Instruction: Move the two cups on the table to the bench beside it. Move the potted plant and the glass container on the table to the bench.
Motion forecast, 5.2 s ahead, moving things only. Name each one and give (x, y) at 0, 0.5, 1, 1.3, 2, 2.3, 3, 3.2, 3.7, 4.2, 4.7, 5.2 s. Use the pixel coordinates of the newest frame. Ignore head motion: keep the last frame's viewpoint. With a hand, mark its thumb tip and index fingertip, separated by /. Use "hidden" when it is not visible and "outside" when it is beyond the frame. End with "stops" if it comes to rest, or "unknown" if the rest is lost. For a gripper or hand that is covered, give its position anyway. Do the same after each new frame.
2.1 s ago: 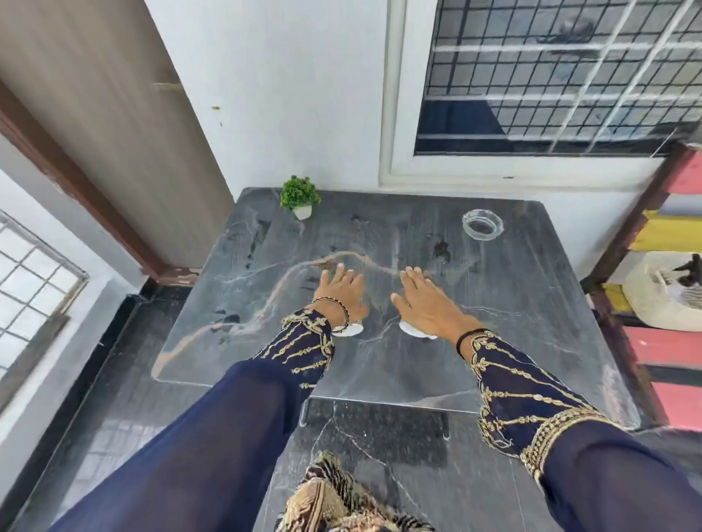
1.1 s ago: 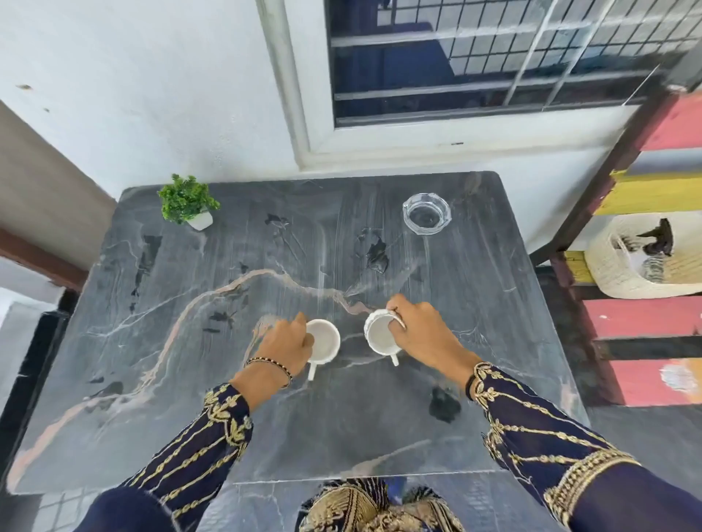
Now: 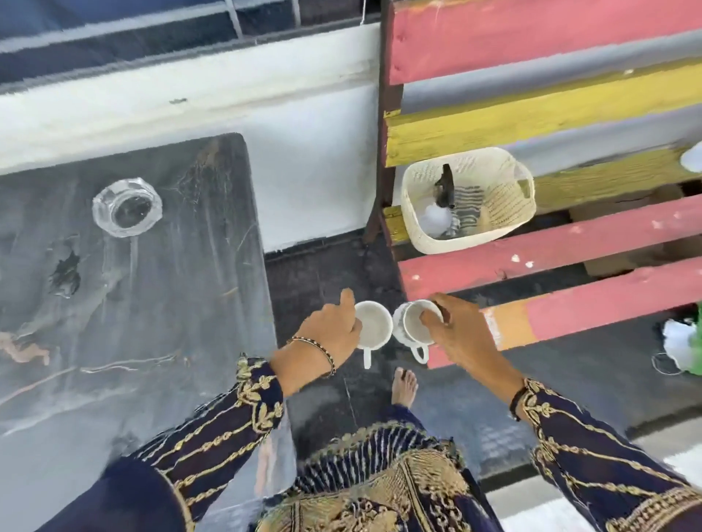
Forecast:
white cup: (372, 326) (440, 351) (451, 341) stops
white cup: (418, 324) (479, 336) (482, 330) stops
small green plant in white pot: outside outside outside outside outside outside outside outside outside outside outside (137, 224)
round clear glass container: (127, 207) (127, 207) (127, 207) (127, 207) (127, 207) (127, 207) (127, 207) (127, 207) (127, 207) (120, 209) (143, 219) (271, 224)
left hand: (353, 315)/(348, 298) (428, 344)/(417, 330) (442, 334)/(436, 326) (454, 327)/(429, 312) (278, 246)/(262, 226) (80, 272)/(61, 252) outside outside outside outside outside (131, 227)/(130, 211)
right hand: (423, 314)/(420, 316) (490, 330)/(483, 325) (494, 322)/(489, 317) (486, 320)/(490, 306) (279, 225)/(278, 223) (58, 251)/(61, 249) outside outside outside (107, 215)/(127, 189) (155, 220)/(161, 225) (287, 232)/(296, 235)

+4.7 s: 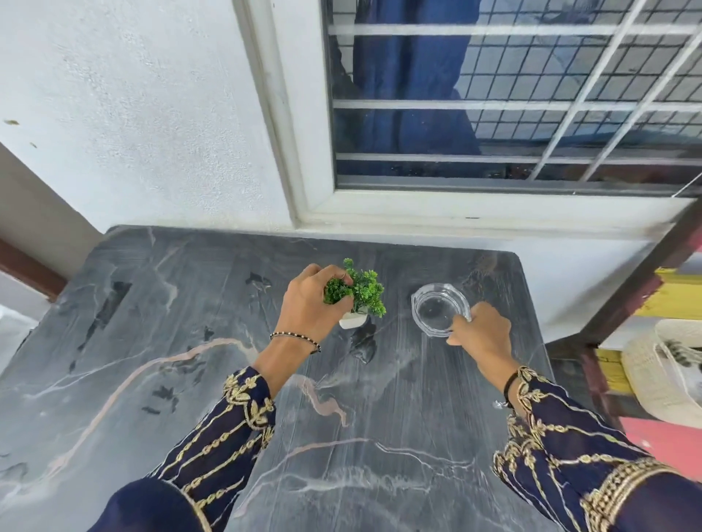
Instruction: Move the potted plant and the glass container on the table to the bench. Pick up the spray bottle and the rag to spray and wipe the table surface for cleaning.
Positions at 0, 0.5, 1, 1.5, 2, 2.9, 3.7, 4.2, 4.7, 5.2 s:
small green plant in white pot: (355, 294) (538, 336) outside outside outside outside outside outside stops
round clear glass container: (440, 309) (581, 355) outside outside outside stops
white spray bottle with black nozzle: (678, 360) (678, 360) (678, 360) (678, 360) (678, 360) (678, 360) (678, 360) (691, 369) outside outside
left hand: (349, 297)/(352, 283) (512, 332)/(518, 318) outside outside outside outside outside outside outside/(689, 398) outside/(696, 377)
right hand: (463, 316)/(466, 322) (610, 370)/(616, 376) outside outside outside outside outside outside outside outside

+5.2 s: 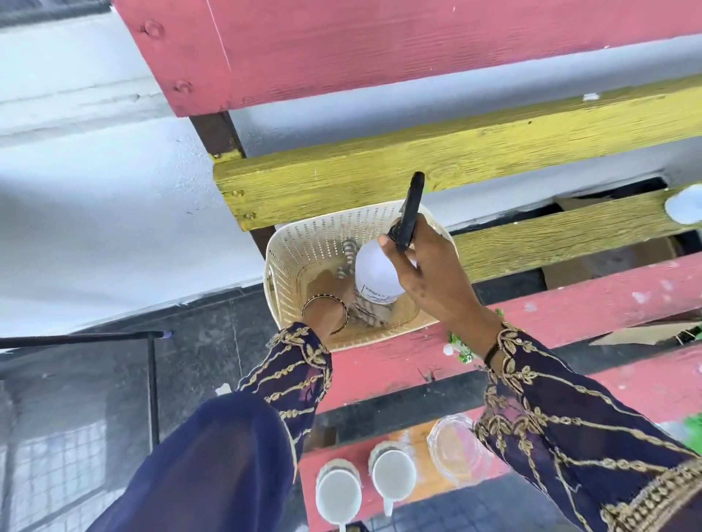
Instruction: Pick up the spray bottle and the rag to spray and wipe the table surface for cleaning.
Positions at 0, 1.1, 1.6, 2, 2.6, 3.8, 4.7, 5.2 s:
white spray bottle with black nozzle: (386, 257) hidden hidden outside outside hidden outside outside

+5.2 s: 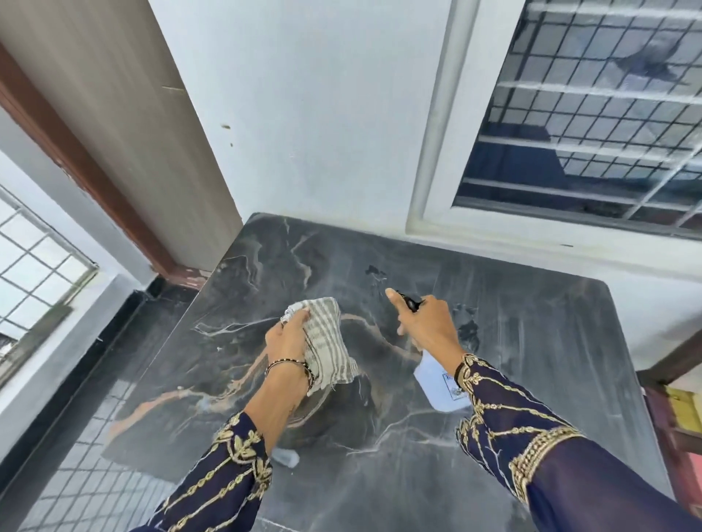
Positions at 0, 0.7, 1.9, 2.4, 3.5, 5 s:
white spray bottle with black nozzle: (439, 367) (485, 314) outside outside outside outside
grey and white striped rag: (325, 342) (359, 326) (396, 448) (373, 500) outside outside
left hand: (311, 312)/(314, 318) (344, 297)/(345, 304) (382, 407)/(381, 412) (357, 456)/(357, 467) outside outside
right hand: (388, 288)/(405, 326) (462, 240)/(466, 277) (628, 421)/(611, 461) (560, 454)/(564, 493) outside outside

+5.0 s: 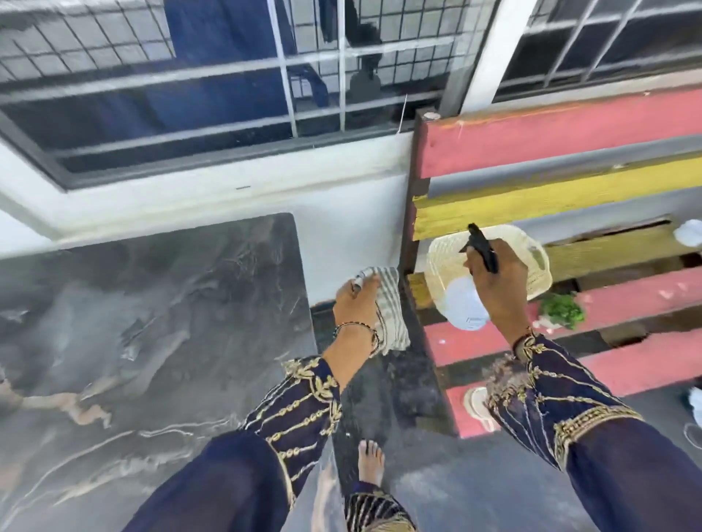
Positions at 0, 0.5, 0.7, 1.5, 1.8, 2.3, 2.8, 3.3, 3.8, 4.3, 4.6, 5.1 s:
white spray bottle with black nozzle: (469, 287) (459, 262) (458, 273) (451, 286) (451, 286) hidden hidden hidden hidden hidden hidden hidden
grey and white striped rag: (386, 309) (390, 292) (389, 292) (278, 343) (54, 470) outside outside outside outside outside outside outside
left hand: (374, 276)/(373, 287) (386, 266)/(376, 280) (383, 268)/(370, 275) (270, 307)/(274, 317) (2, 439)/(40, 442) outside outside outside outside outside outside outside
right hand: (476, 251)/(475, 253) (466, 249)/(469, 263) (464, 261)/(468, 272) (300, 306)/(298, 310) (5, 502)/(37, 430) outside outside outside outside outside outside outside

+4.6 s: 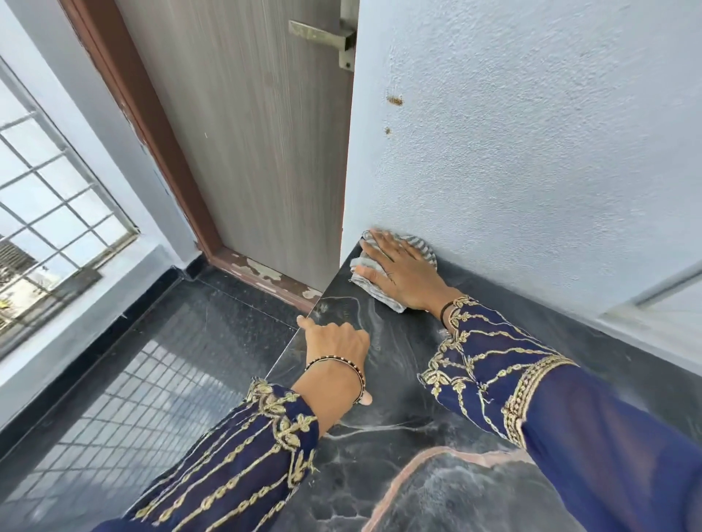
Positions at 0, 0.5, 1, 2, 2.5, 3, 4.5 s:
grey and white striped rag: (393, 268) (413, 294) (249, 500) (340, 495) (422, 307) (489, 308) outside
left hand: (369, 396)/(346, 344) (371, 391)/(334, 347) (159, 521)/(184, 490) outside/(261, 504) (385, 454)/(359, 361) (374, 420)/(365, 371) outside
right hand: (366, 271)/(365, 241) (373, 301)/(385, 259) outside/(201, 475) (309, 531)/(293, 468) (397, 309)/(389, 278) (464, 305)/(459, 275) outside

